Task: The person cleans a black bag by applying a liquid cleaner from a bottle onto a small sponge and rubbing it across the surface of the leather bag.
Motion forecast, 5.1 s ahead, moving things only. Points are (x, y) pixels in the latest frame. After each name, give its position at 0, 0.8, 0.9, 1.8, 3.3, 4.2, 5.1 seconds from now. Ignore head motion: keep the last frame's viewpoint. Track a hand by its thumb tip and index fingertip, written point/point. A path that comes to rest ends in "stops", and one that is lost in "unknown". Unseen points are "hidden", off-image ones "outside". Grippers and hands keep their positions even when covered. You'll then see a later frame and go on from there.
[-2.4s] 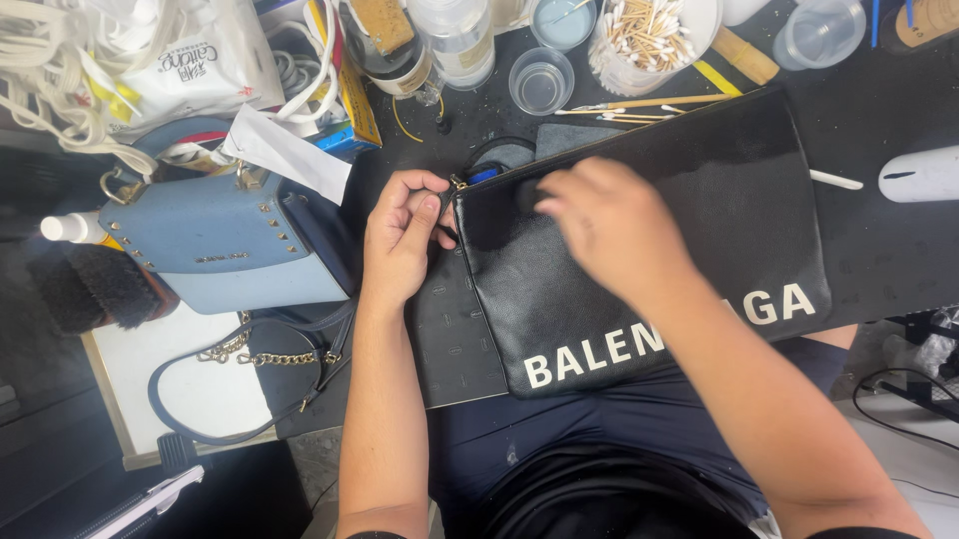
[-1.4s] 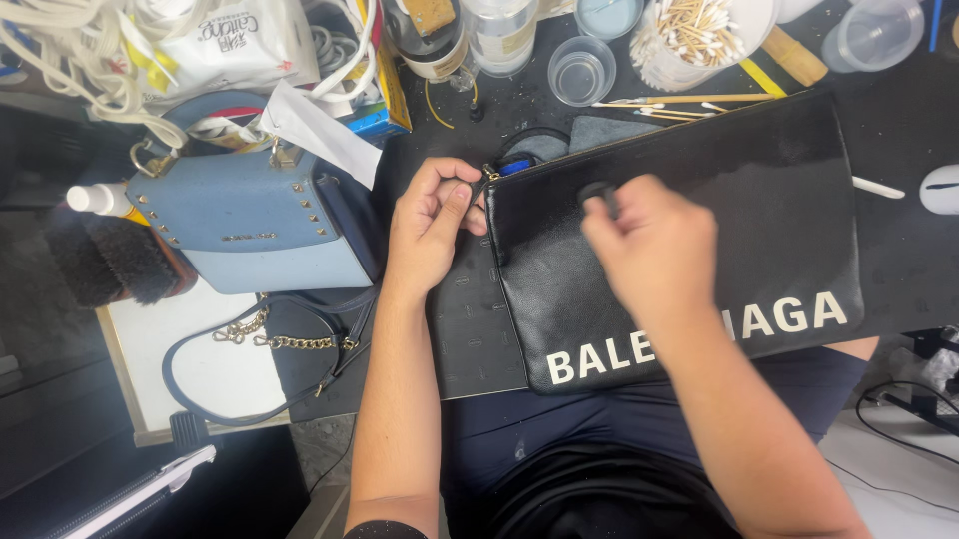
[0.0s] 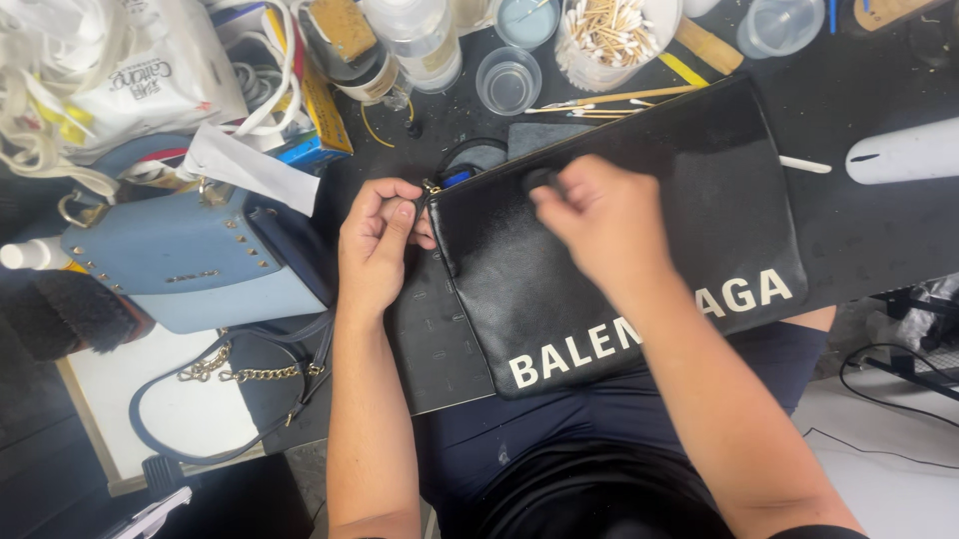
small black sponge: (541, 184) (587, 186) (662, 158) (767, 57) (450, 237) (680, 145) (688, 134)
right hand: (539, 196)/(569, 198) (587, 195)/(607, 198) (653, 164)/(675, 166) (758, 65)/(778, 61) (452, 250)/(478, 248) (676, 155)/(706, 154) (682, 139)/(712, 136)

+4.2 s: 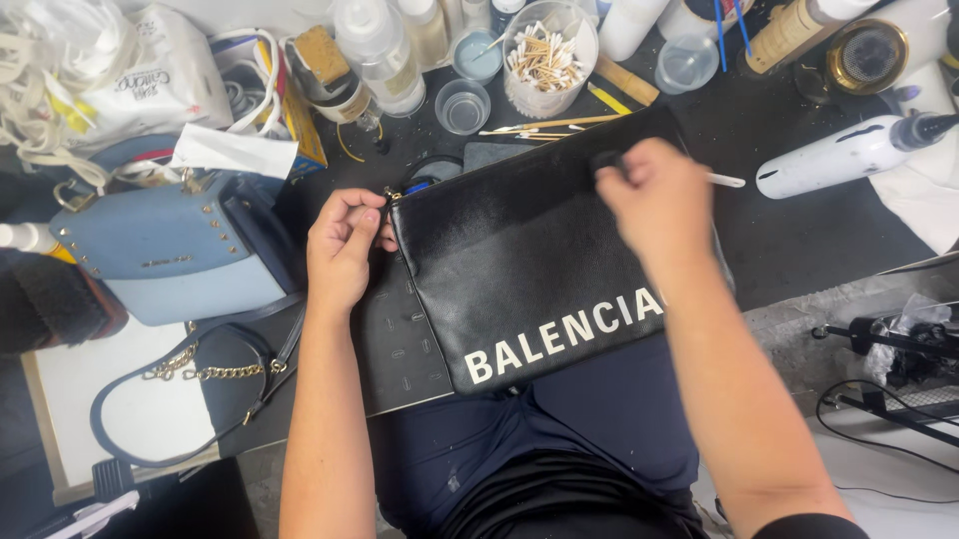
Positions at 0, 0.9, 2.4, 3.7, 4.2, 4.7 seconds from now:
small black sponge: (607, 165) (614, 156) (659, 235) (521, 262) (521, 265) (512, 259)
white squeeze bottle with black nozzle: (842, 156) (842, 156) (842, 156) (848, 151) (670, 224) (616, 203)
left hand: (375, 209)/(380, 201) (372, 206)/(379, 198) (375, 202)/(375, 191) (520, 282)/(511, 255) (515, 278)/(508, 262) (509, 271)/(498, 265)
right hand: (604, 173)/(628, 173) (608, 161)/(633, 158) (661, 253)/(673, 233) (809, 179)/(885, 145) (668, 244)/(686, 193) (645, 201)/(605, 184)

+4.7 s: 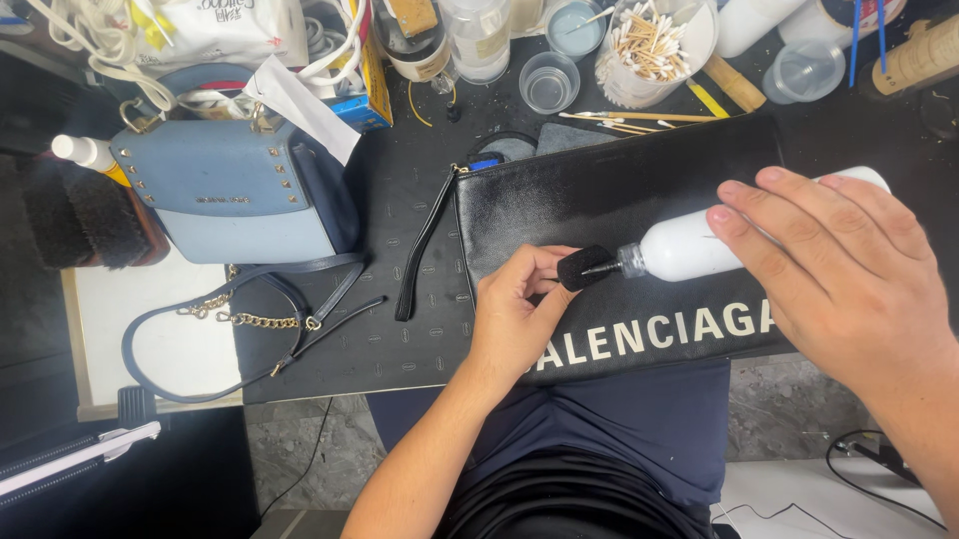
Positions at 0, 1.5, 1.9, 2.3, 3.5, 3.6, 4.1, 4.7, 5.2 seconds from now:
small black sponge: (584, 266) (579, 263) (577, 262) (580, 258) (604, 263) (612, 270) (724, 207) (794, 202) (717, 205)
white squeeze bottle with black nozzle: (742, 232) (749, 214) (747, 220) (726, 235) outside stops
left hand: (578, 278)/(568, 270) (574, 276)/(564, 267) (574, 275)/(565, 267) (575, 273)/(568, 257) (600, 288)/(596, 272) (605, 295)/(601, 279) (486, 248)/(471, 237) (462, 214)/(444, 200) (453, 216)/(449, 215)
right hand: (769, 234)/(726, 208) (769, 232)/(726, 205) (763, 216)/(736, 209) (694, 259)/(726, 204) (883, 225)/outside (730, 272)/(753, 234) (737, 227)/(751, 204) (798, 201)/(801, 190) (717, 209)/(724, 190)

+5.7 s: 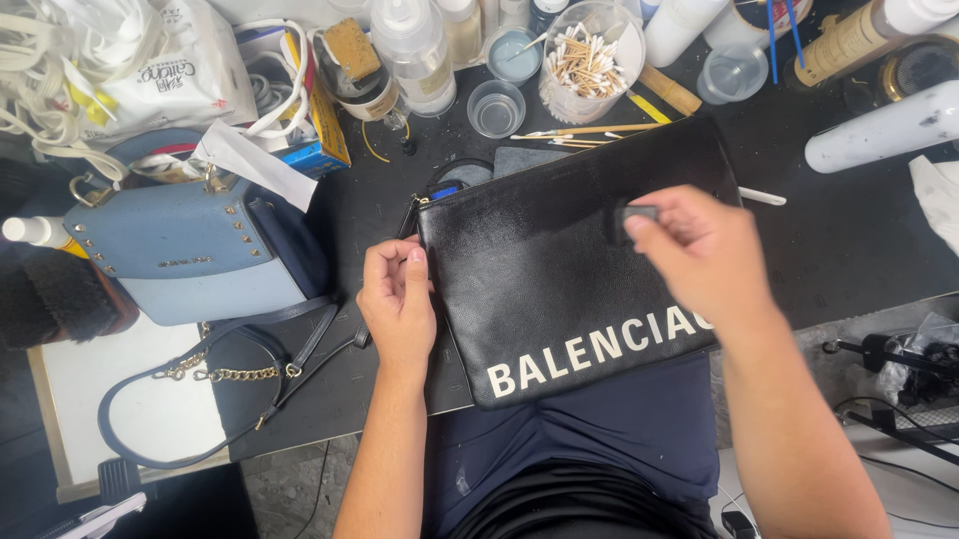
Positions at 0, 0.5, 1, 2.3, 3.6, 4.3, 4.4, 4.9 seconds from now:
small black sponge: (634, 222) (590, 236) (518, 253) (752, 189) (718, 191) (652, 200) (725, 183) (554, 240)
left hand: (418, 249)/(417, 250) (417, 251)/(415, 252) (410, 251)/(413, 250) (421, 249)/(407, 227) (421, 249)/(414, 225) stops
right hand: (629, 225)/(632, 211) (593, 236)/(589, 223) (518, 258)/(522, 250) (753, 186)/(760, 185) (719, 195)/(731, 196) (653, 206)/(662, 203) (725, 182)/(736, 187) (558, 241)/(572, 238)

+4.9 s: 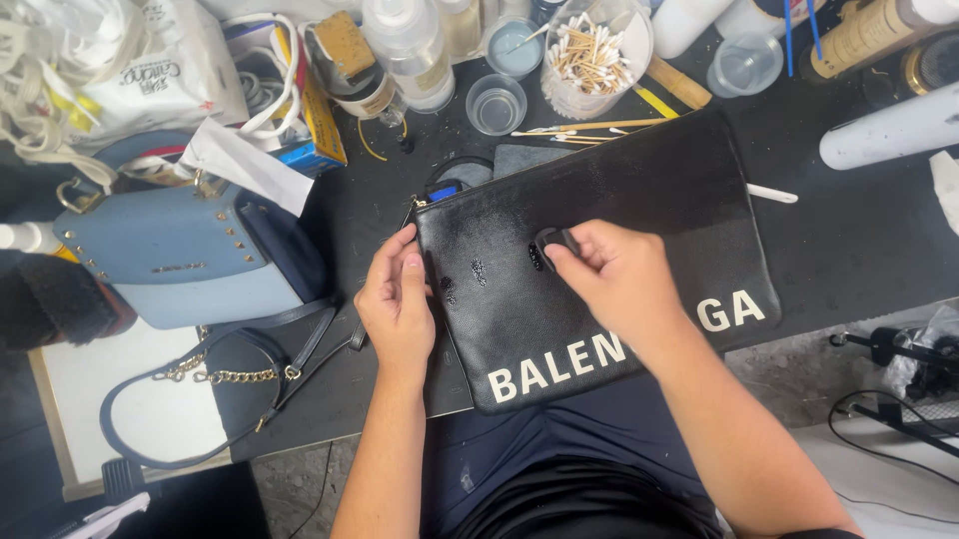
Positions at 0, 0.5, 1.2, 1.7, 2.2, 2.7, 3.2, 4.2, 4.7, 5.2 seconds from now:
small black sponge: (554, 246) (533, 250) (446, 293) (444, 266) (563, 243) (521, 277) (538, 253) (586, 188) (457, 222) (434, 223)
left hand: (412, 254)/(410, 229) (401, 262)/(407, 231) (395, 267)/(405, 232) (396, 268)/(404, 229) (399, 266)/(406, 229) (404, 268)/(409, 233) (405, 270)/(410, 233) (407, 272)/(408, 234) (410, 273)/(410, 235) (404, 276)/(388, 267)
right hand: (559, 248)/(574, 243) (528, 258)/(542, 259) (462, 303)/(451, 288) (456, 284)/(441, 276) (553, 254)/(571, 244) (513, 285)/(532, 281) (533, 267)/(552, 266) (577, 189)/(603, 193) (455, 230)/(473, 226) (433, 234)/(432, 215)

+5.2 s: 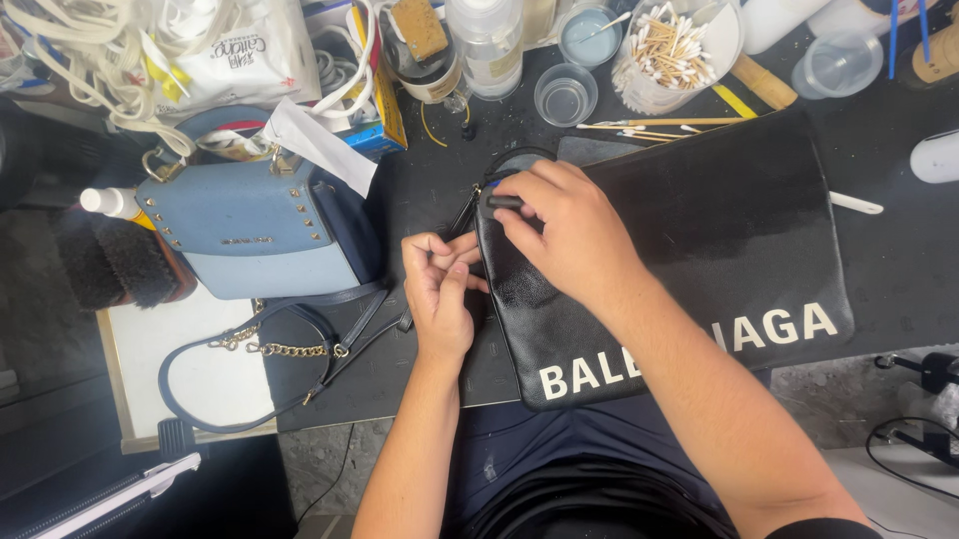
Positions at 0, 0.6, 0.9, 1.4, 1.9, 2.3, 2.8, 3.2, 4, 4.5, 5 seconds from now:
small black sponge: (502, 205) (511, 282) (678, 224) (539, 263) (828, 209) (609, 241) (704, 198) (672, 190) (848, 145) (786, 149) (527, 228)
left hand: (458, 259)/(444, 248) (454, 262)/(448, 254) (456, 259)/(456, 255) (454, 258)/(457, 255) (455, 255)/(460, 256) (458, 256)/(462, 257) (457, 258)/(463, 260) (459, 258)/(466, 260) (458, 256)/(466, 262) (457, 258)/(465, 262) (449, 258)/(459, 257)
right hand: (500, 217)/(501, 197) (516, 291)/(521, 272) (663, 231)/(684, 234) (534, 277)/(554, 273) (823, 220)/(837, 227) (604, 250)/(628, 253) (699, 207)/(722, 212) (668, 199)/(689, 204) (841, 153)/(859, 162) (784, 156)/(802, 162) (521, 233)/(548, 243)

